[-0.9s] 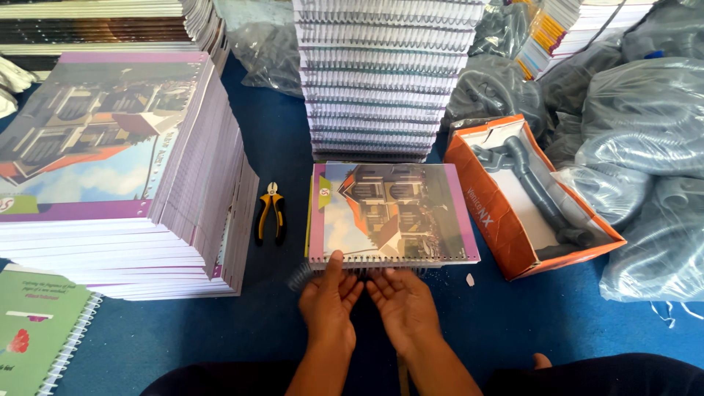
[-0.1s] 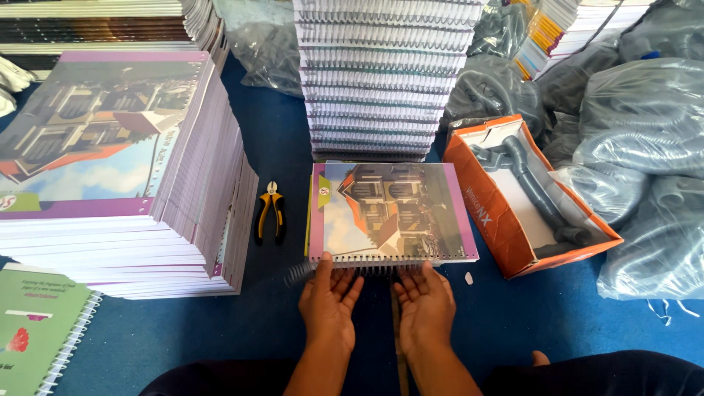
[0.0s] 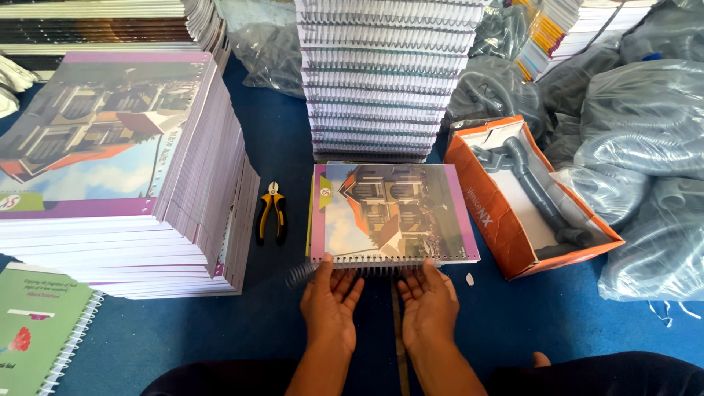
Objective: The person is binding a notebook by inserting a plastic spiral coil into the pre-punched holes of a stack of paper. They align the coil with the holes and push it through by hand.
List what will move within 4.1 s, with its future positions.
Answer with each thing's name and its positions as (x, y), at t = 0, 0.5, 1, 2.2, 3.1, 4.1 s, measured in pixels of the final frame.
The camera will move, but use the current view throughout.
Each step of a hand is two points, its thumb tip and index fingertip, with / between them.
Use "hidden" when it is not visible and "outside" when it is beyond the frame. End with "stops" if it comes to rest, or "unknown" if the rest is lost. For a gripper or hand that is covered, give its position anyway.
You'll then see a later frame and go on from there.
left hand: (328, 256)/(334, 261) (333, 258)/(331, 268) (325, 253)/(327, 258) (338, 255)/(336, 258) (337, 245)/(341, 261) (324, 245)/(328, 264)
right hand: (428, 259)/(425, 265) (421, 256)/(401, 259) (405, 251)/(396, 260) (399, 254)/(393, 261) (429, 265)/(427, 264) (424, 252)/(405, 255)

